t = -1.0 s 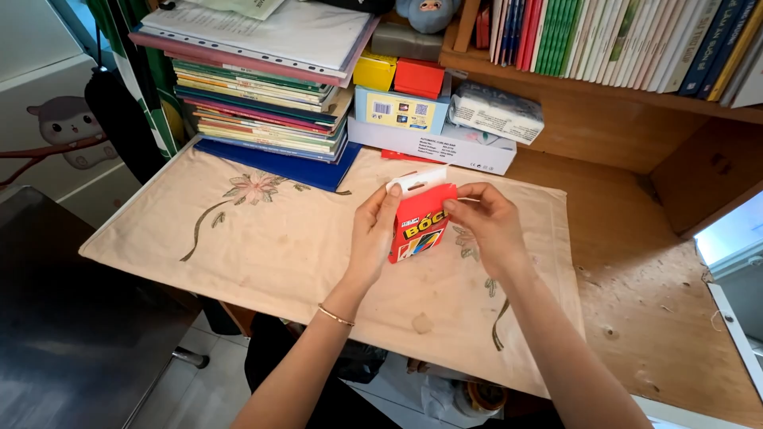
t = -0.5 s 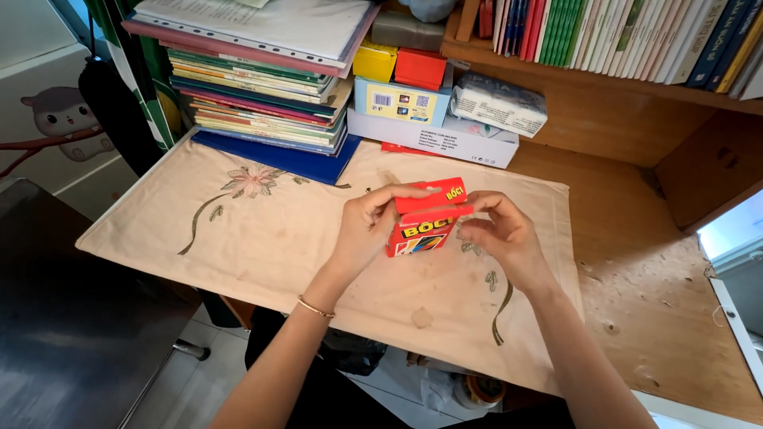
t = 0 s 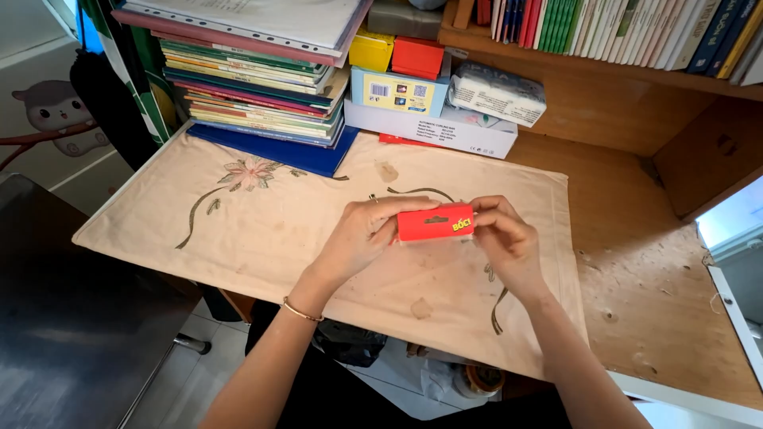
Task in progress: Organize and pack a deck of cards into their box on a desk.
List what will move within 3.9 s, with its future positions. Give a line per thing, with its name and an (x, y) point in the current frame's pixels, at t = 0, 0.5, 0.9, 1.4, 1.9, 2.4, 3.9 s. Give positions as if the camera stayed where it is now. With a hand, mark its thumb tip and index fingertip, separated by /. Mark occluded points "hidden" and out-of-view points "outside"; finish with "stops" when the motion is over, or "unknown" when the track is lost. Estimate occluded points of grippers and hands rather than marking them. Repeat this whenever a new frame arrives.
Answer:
red card box: (435, 224) (434, 214) (420, 200) (421, 202) (419, 201) (423, 200) (414, 234)
left hand: (395, 221)/(430, 203) (402, 213)/(430, 189) (402, 172)/(394, 157) (395, 186)/(396, 178) (389, 203)/(393, 187) (398, 190)/(397, 179) (414, 241)/(405, 216)
right hand: (477, 236)/(469, 229) (475, 221)/(461, 208) (459, 181)/(445, 171) (443, 181)/(439, 169) (439, 184)/(444, 189) (448, 186)/(446, 180) (445, 220)/(447, 234)

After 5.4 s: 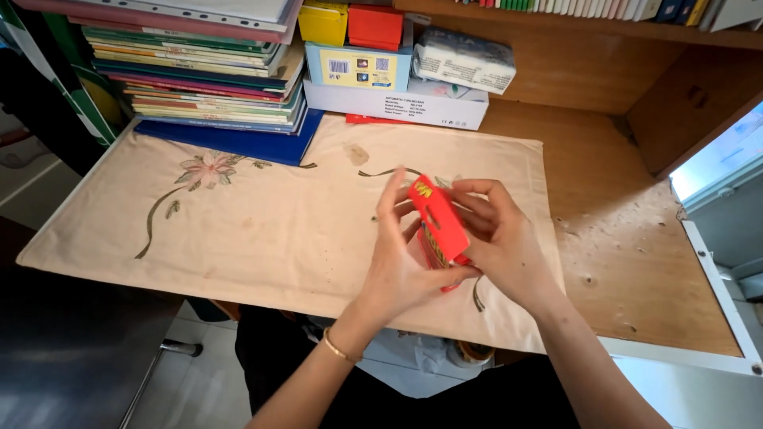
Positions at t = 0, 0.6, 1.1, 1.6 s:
red card box: (439, 231) (456, 254) (458, 252) (459, 246)
left hand: (477, 277)/(414, 182) (419, 262)/(412, 264) (419, 261)/(412, 265) (413, 257)/(412, 264)
right hand: (458, 235)/(456, 183) (458, 238)/(464, 230) (456, 235)/(460, 229) (461, 229)/(461, 223)

